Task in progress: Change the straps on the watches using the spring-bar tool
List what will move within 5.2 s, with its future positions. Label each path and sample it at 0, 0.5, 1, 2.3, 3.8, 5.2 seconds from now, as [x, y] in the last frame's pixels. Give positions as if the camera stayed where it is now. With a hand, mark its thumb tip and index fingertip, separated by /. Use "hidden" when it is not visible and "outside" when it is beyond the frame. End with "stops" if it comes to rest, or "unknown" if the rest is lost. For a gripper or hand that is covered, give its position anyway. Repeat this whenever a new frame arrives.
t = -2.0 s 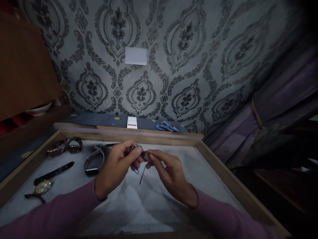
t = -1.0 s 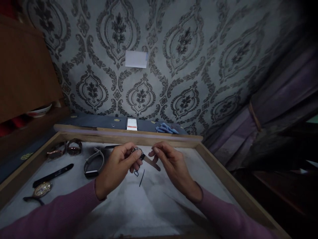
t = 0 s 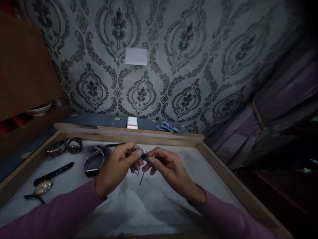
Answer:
left hand: [146, 150]/[143, 158] [144, 149]/[141, 157] [145, 146]/[138, 152] [143, 147]/[138, 152] [147, 151]/[142, 155] [146, 154]/[142, 157]
right hand: [148, 158]/[146, 162] [146, 159]/[143, 164] [147, 159]/[144, 162] [146, 160]/[143, 161] [149, 159]/[149, 166] [148, 160]/[151, 169]

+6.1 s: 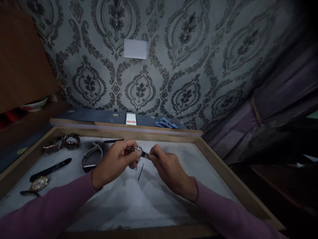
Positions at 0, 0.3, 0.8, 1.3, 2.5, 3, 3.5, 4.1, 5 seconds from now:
left hand: [143, 152]/[140, 157] [144, 154]/[141, 158] [142, 157]/[139, 163] [144, 157]/[139, 161] [141, 155]/[139, 162] [146, 159]/[138, 164] [145, 155]/[141, 162] [146, 159]/[139, 164] [147, 156]/[140, 162]
right hand: [151, 154]/[151, 159] [150, 155]/[150, 165] [150, 159]/[150, 168] [147, 159]/[148, 168] [146, 156]/[150, 168] [149, 162]/[148, 170] [148, 155]/[149, 169] [148, 161]/[149, 170] [148, 157]/[150, 170]

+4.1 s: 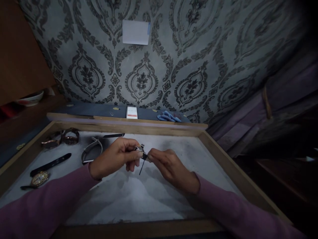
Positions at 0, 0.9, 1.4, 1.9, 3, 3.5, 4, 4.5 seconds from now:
silver watch with black strap: [140, 153] [141, 149] [140, 152] [143, 147] [142, 147] [137, 143] [142, 150] [143, 150]
left hand: [148, 155]/[140, 160] [148, 152]/[141, 159] [149, 154]/[141, 159] [148, 154]/[150, 145] [146, 146]/[142, 159] [142, 140]/[138, 150] [143, 153]/[142, 157] [149, 151]/[143, 154]
right hand: [149, 157]/[150, 166] [150, 153]/[152, 166] [150, 156]/[154, 166] [152, 149]/[153, 163] [153, 142]/[153, 154] [161, 138]/[157, 148] [153, 143]/[152, 158] [151, 149]/[150, 162]

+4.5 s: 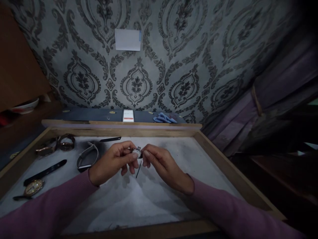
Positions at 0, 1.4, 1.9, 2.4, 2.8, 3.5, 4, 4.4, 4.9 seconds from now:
silver watch with black strap: [137, 153] [135, 153] [135, 154] [135, 154] [134, 156] [134, 159] [134, 157] [135, 161] [134, 157]
left hand: [142, 153]/[138, 157] [141, 151]/[136, 158] [141, 151]/[136, 159] [141, 153]/[136, 161] [137, 157]/[132, 164] [140, 158]/[133, 164] [138, 157]/[130, 166] [141, 159]/[133, 166] [140, 157]/[133, 164]
right hand: [144, 151]/[145, 164] [143, 152]/[140, 165] [143, 153]/[139, 165] [142, 155]/[140, 168] [142, 156]/[147, 171] [143, 160]/[148, 171] [140, 157]/[149, 171] [145, 161]/[152, 173] [141, 157]/[149, 171]

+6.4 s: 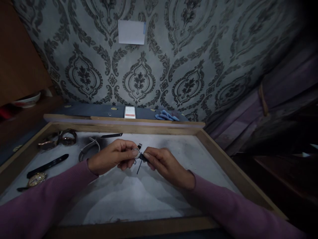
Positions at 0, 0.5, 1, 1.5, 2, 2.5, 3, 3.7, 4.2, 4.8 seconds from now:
left hand: [142, 152]/[137, 159] [141, 143]/[134, 158] [142, 153]/[138, 158] [142, 153]/[139, 160] [142, 153]/[140, 160] [142, 154]/[140, 160] [143, 157]/[138, 163] [143, 155]/[139, 162] [142, 153]/[138, 160] [143, 150]/[140, 157]

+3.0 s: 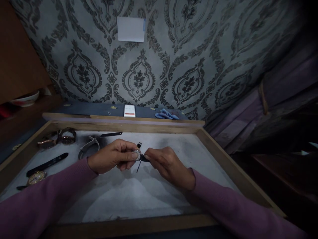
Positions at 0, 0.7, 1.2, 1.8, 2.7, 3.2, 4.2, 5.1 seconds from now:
silver watch with black strap: [136, 155] [137, 153] [137, 151] [137, 150] [137, 151] [136, 148] stops
left hand: [143, 155]/[137, 161] [143, 153]/[139, 161] [142, 151]/[138, 159] [143, 149]/[139, 156] [142, 150]/[139, 156] [142, 148]/[138, 153] stops
right hand: [146, 156]/[151, 166] [144, 153]/[152, 166] [146, 152]/[152, 166] [145, 152]/[152, 166] [149, 142]/[147, 150] [149, 139]/[147, 147] [147, 147]/[141, 151] [146, 148]/[139, 149]

